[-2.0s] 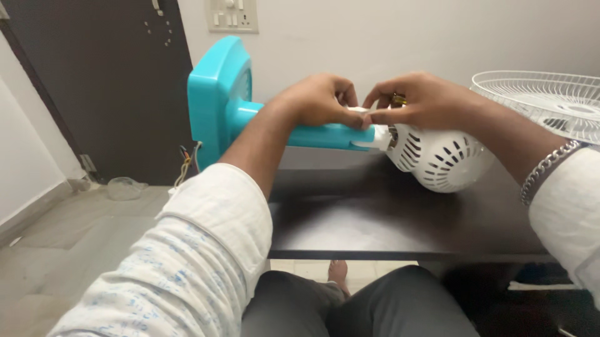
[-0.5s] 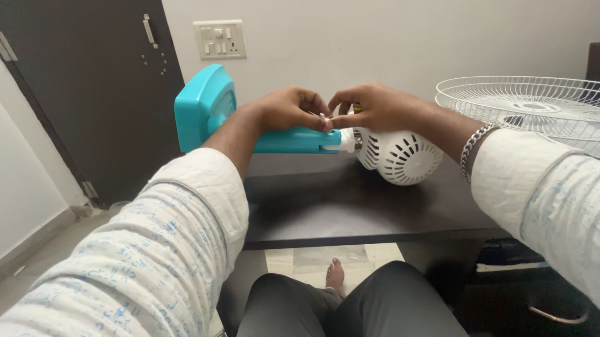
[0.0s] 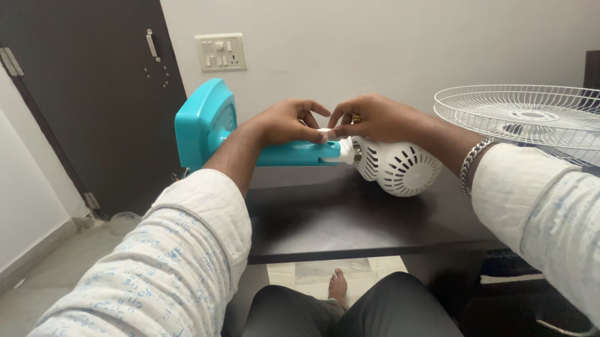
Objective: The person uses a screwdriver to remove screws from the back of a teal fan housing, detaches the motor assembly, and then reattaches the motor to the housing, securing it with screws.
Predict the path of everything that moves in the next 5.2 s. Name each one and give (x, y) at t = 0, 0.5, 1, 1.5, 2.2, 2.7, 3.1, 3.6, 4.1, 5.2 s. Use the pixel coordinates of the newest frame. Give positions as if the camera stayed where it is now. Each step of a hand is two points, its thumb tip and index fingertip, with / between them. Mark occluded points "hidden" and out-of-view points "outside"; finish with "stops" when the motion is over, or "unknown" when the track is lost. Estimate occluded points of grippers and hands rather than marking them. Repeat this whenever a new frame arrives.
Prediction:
small white wing knob bolt: (325, 132) (326, 129) (328, 129) (330, 127) (322, 128) (327, 112) (331, 109) (537, 140) outside (547, 169)
left hand: (325, 141)/(327, 114) (321, 136)/(332, 123) (324, 131)/(322, 128) (329, 144)/(313, 134) (318, 139)/(333, 116) (327, 120)/(329, 109) (327, 131)/(330, 108) (333, 159)/(322, 130) (331, 166)/(325, 119) (333, 165)/(326, 119)
right hand: (330, 135)/(331, 127) (333, 128)/(336, 131) (340, 124)/(334, 124) (334, 125)/(335, 123) (330, 122)/(336, 130) (333, 112)/(333, 124) (343, 112)/(337, 110) (563, 144)/(549, 141) outside (566, 176)/(571, 171)

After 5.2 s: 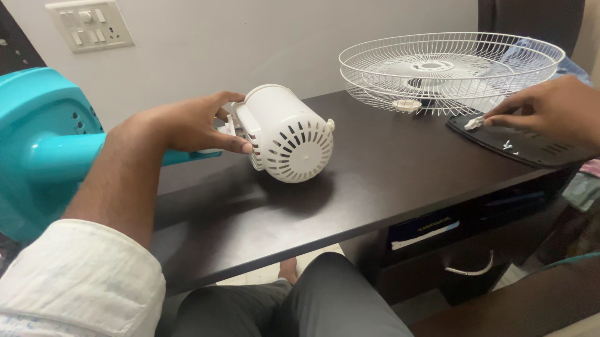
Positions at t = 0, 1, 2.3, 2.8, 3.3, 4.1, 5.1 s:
teal table fan body with white motor: (171, 153) (171, 153) (171, 153) (171, 153) (171, 153) (186, 137) (178, 112)
small white wing knob bolt: (475, 123) (409, 119) hidden (412, 121) stops
yellow screwdriver: hidden hidden (404, 131) (371, 82) (338, 38) (256, 65) (265, 68)
left hand: (251, 155)/(238, 97) (249, 152)/(237, 94) (224, 147)/(206, 107) outside outside (223, 114)/(234, 126) (226, 98)/(225, 96)
right hand: (493, 128)/(496, 121) (425, 122)/(427, 115) (330, 87)/(338, 113) (343, 45)/(349, 45) (335, 20)/(324, 1) (265, 52)/(258, 51) (273, 63)/(279, 42)

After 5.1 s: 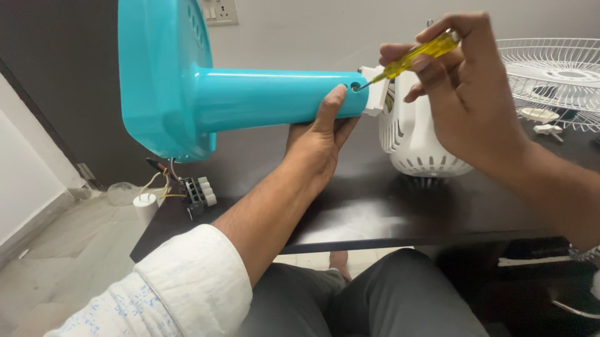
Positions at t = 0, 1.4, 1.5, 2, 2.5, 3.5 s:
yellow screwdriver: (408, 62) (408, 71) (406, 68) (389, 61) (381, 65) (380, 61)
right hand: (420, 57)/(429, 36) (409, 68)/(428, 44) (411, 67)/(429, 44) (402, 50)/(411, 49) (379, 61)/(393, 68) (368, 48)/(368, 18)

